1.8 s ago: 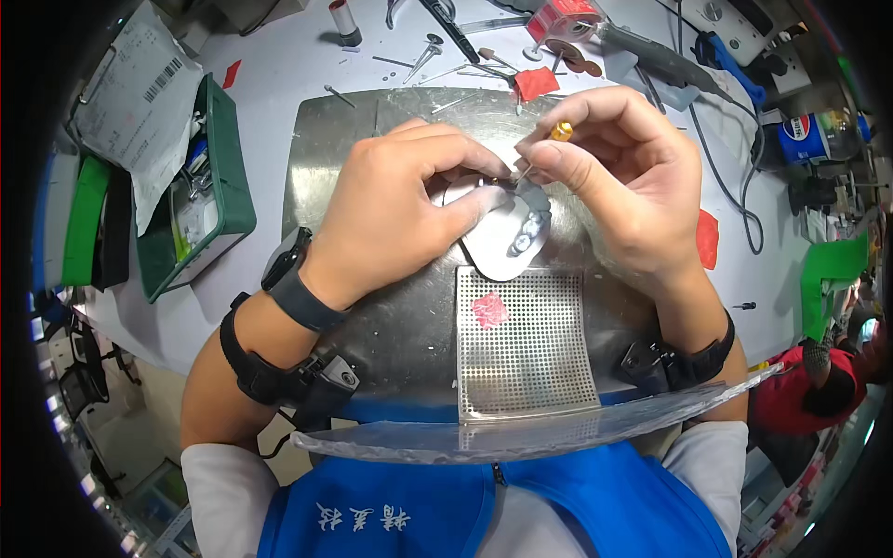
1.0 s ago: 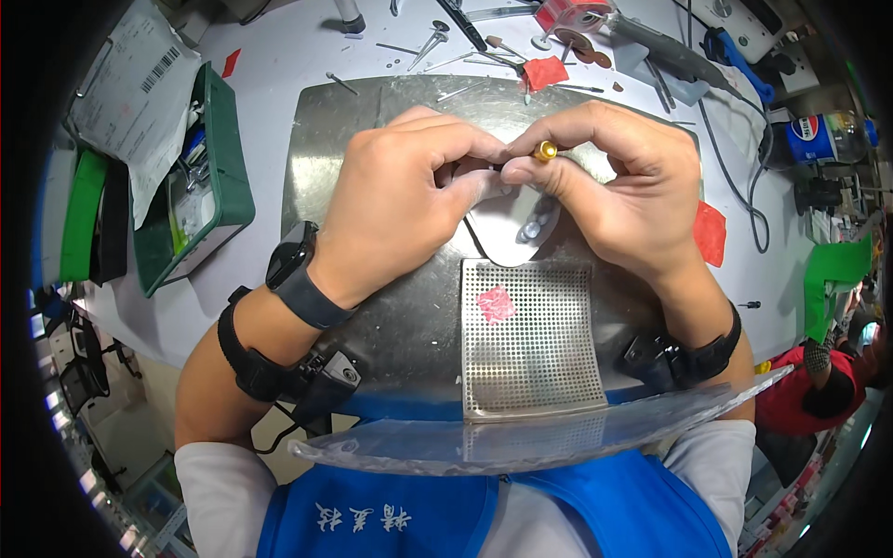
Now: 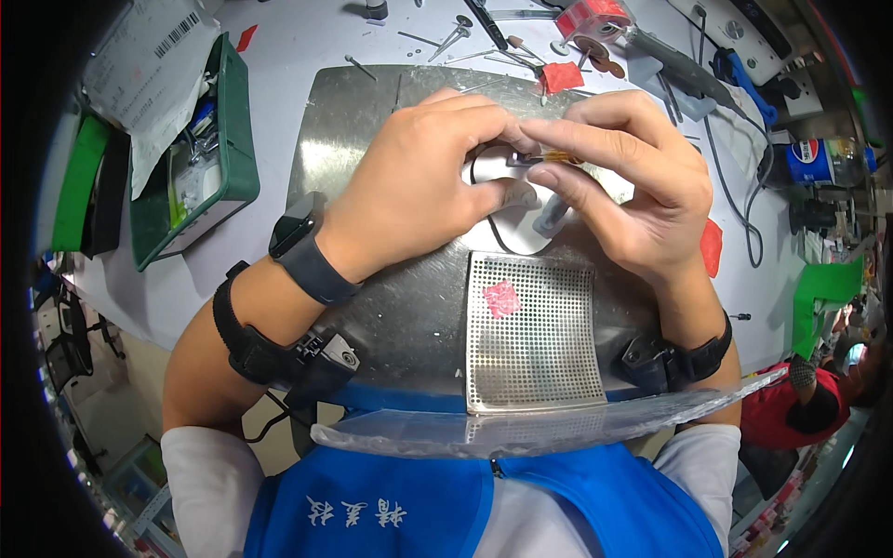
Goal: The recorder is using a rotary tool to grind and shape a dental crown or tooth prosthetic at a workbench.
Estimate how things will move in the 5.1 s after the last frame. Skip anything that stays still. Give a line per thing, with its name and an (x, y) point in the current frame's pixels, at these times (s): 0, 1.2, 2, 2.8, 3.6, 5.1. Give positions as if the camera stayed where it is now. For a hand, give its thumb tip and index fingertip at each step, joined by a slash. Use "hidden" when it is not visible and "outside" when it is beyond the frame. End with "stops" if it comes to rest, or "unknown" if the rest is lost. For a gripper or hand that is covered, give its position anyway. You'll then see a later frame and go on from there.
yellow-handled mini screwdriver: (554, 158) (566, 147) (566, 148) (618, 148) hidden (664, 179)
ivory dental crown: hidden hidden hidden hidden (587, 138) (582, 167)
small gold abutment: hidden hidden hidden (538, 155) (549, 161) (567, 163)
left hand: (505, 174)/(522, 139) (515, 188)/(538, 127) (523, 193)/(548, 102) (510, 168)/(515, 150) (516, 187)/(518, 166) (529, 180)/(548, 159)
right hand: (570, 164)/(545, 123) (579, 160)/(556, 130) (564, 164)/(553, 147) (583, 160)/(584, 133) (603, 150)/(591, 137) (601, 178)/(587, 143)

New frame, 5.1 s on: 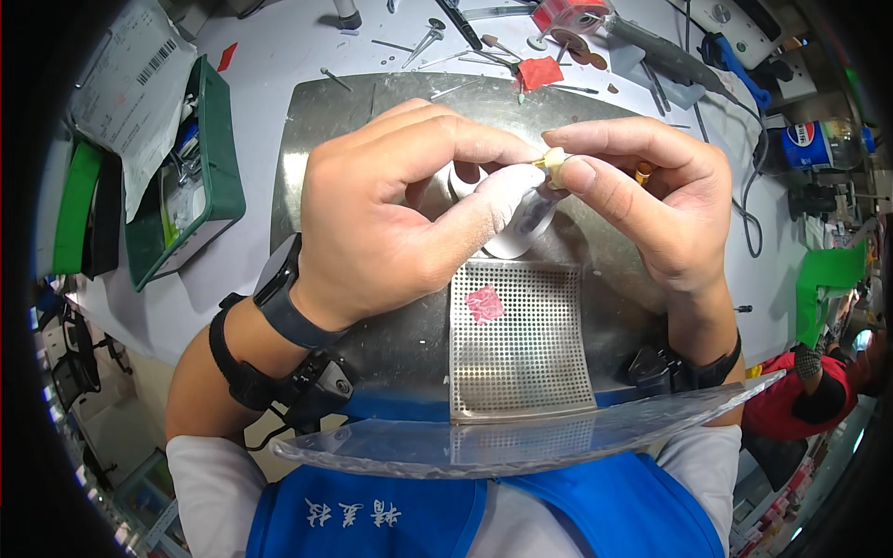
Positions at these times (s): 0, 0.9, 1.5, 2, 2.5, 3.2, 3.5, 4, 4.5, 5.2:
yellow-handled mini screwdriver: (643, 173) (641, 181) (640, 186) (647, 198) (644, 188) (641, 174) (636, 171) (629, 167) stops
ivory dental crown: (554, 166) (560, 174) (551, 155) (549, 171) (546, 171) (580, 132) (552, 147) stops
gray rotary handpiece: (666, 56) (666, 56) (666, 56) (666, 56) (666, 56) (666, 56) (666, 56) (664, 54) (694, 54) (641, 58)
left hand: (499, 184)/(517, 160) (496, 192)/(507, 163) (495, 171)/(510, 151) (508, 180)/(525, 166) (512, 173)/(527, 160) (478, 178)/(483, 164) (432, 138)/(439, 127) (437, 146)/(447, 132) (620, 27)/outside outside
right hand: (576, 176)/(559, 140) (563, 182)/(561, 153) (556, 186)/(556, 152) (555, 199)/(565, 155) (542, 198)/(571, 162) (578, 160)/(578, 145) (573, 162)/(572, 149) (666, 74)/(667, 44) (679, 69)/(704, 37) (661, 106)/(656, 63)

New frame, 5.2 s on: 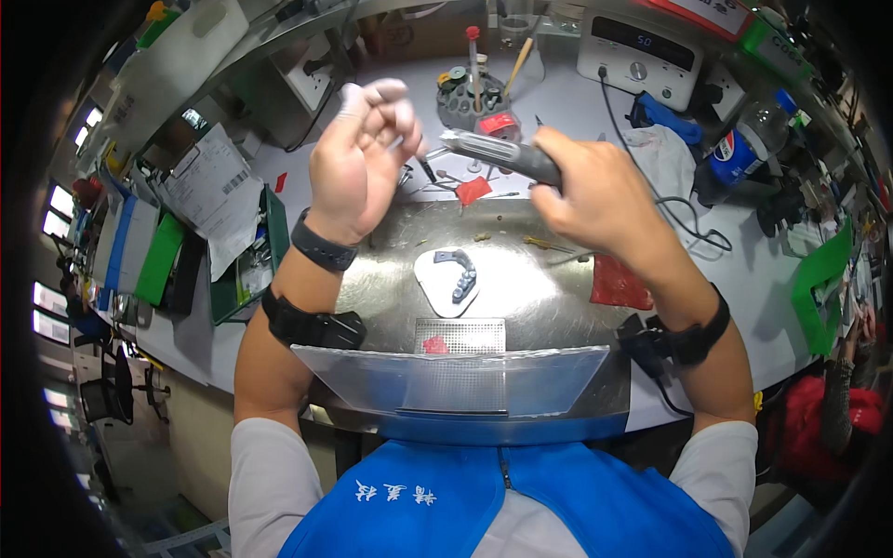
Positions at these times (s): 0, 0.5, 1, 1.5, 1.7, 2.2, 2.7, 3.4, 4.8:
ivory dental crown: (481, 237) (481, 237) hidden hidden hidden hidden hidden hidden (492, 260)
gray rotary handpiece: (530, 162) (551, 196) (537, 211) (539, 210) (541, 212) (539, 183) (520, 223) (629, 207) (616, 300)
thin metal bur: hidden hidden (445, 165) (445, 169) (448, 173) (445, 143) hidden hidden (518, 262)
left hand: (353, 91)/(403, 96) (433, 190)/(433, 171) (418, 160)/(428, 149) (416, 164)/(424, 154) (421, 168)/(431, 158) (476, 181)/(475, 176) (486, 211)/(494, 173) (489, 226)/(484, 209) (476, 268)/(484, 246)
right hand: (546, 192)/(541, 161) (569, 219)/(566, 194) (532, 237)/(532, 186) (539, 234)/(533, 178) (541, 237)/(535, 179) (541, 225)/(544, 181) (518, 267)/(516, 239) (593, 181)/(571, 159) (563, 293)/(563, 260)

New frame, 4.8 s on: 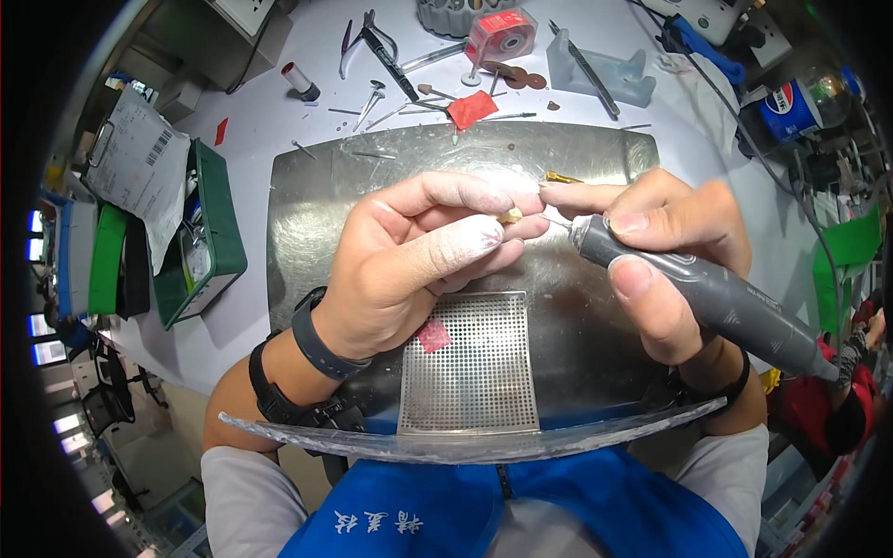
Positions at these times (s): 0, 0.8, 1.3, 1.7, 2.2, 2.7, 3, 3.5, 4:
ivory dental crown: (509, 216) (520, 232) (522, 232) (505, 219) (481, 209) (437, 194) (466, 189) (502, 216) (516, 236)
gray rotary handpiece: (705, 294) (688, 315) (687, 316) (711, 296) (701, 220) (743, 212) (735, 228) (711, 285) (708, 317)
thin metal bur: (557, 223) (544, 235) (537, 235) (559, 230) (562, 199) (564, 166) (565, 145) (546, 203) (547, 244)
left hand: (482, 227)/(492, 191) (491, 252)/(504, 218) (497, 259)/(507, 225) (471, 217)/(499, 193) (452, 219)/(476, 174) (416, 200)/(422, 170) (433, 205)/(455, 167) (490, 237)/(507, 184) (507, 255)/(522, 212)
right hand: (626, 274)/(634, 226) (594, 279)/(604, 245) (584, 272)/(593, 243) (632, 274)/(637, 223) (613, 218)/(622, 167) (647, 175)/(638, 157) (635, 213)/(644, 158) (613, 262)/(630, 217) (602, 277)/(612, 253)

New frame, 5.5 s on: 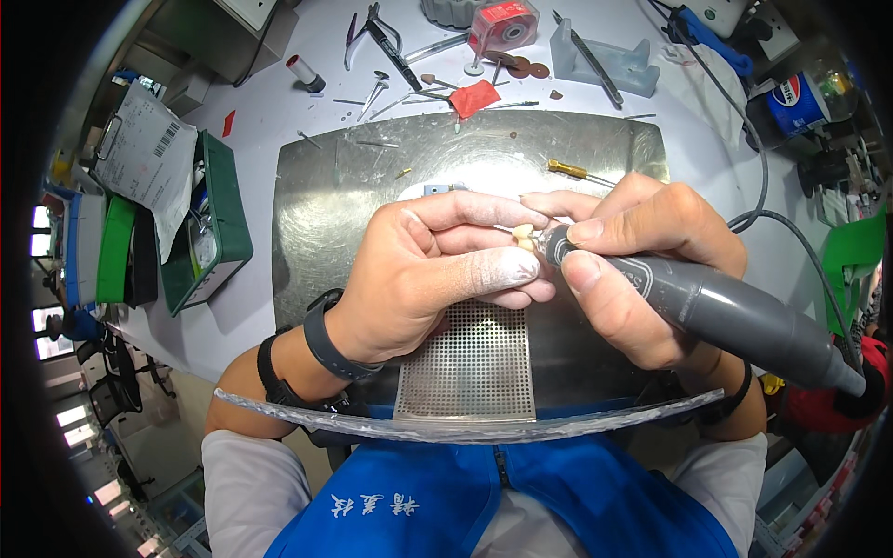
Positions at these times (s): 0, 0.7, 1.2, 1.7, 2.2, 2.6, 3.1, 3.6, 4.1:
gray rotary handpiece: (700, 303) (701, 296) (702, 296) (701, 294) (703, 290) stops

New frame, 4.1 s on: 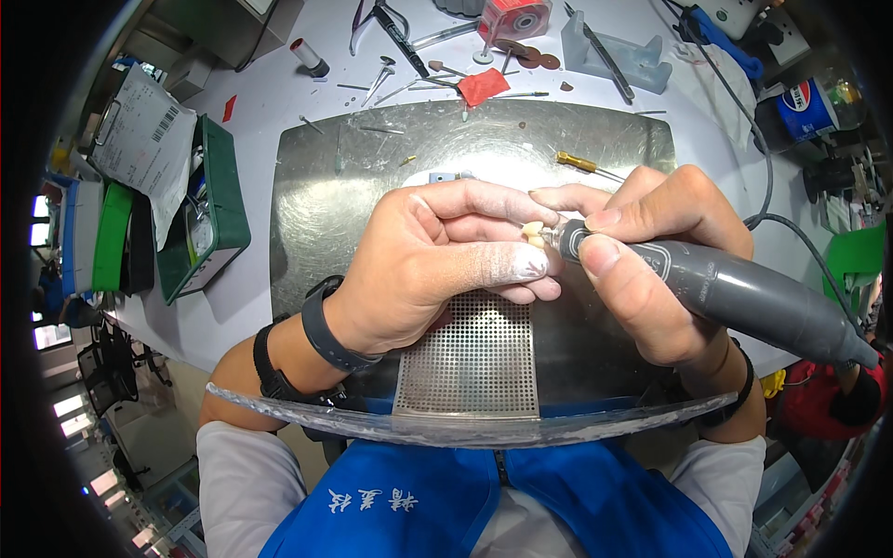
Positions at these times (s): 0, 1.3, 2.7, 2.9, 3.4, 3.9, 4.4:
gray rotary handpiece: (716, 286) (721, 311) (706, 301) (706, 300) (706, 295) stops
thin metal bur: (518, 223) (554, 236) hidden hidden hidden hidden hidden
right hand: (606, 250)/(617, 236) (626, 275)/(637, 240) (598, 265)/(611, 245) (596, 265)/(609, 245) (600, 258)/(610, 237) (601, 263)/(609, 243) (596, 258)/(610, 237)

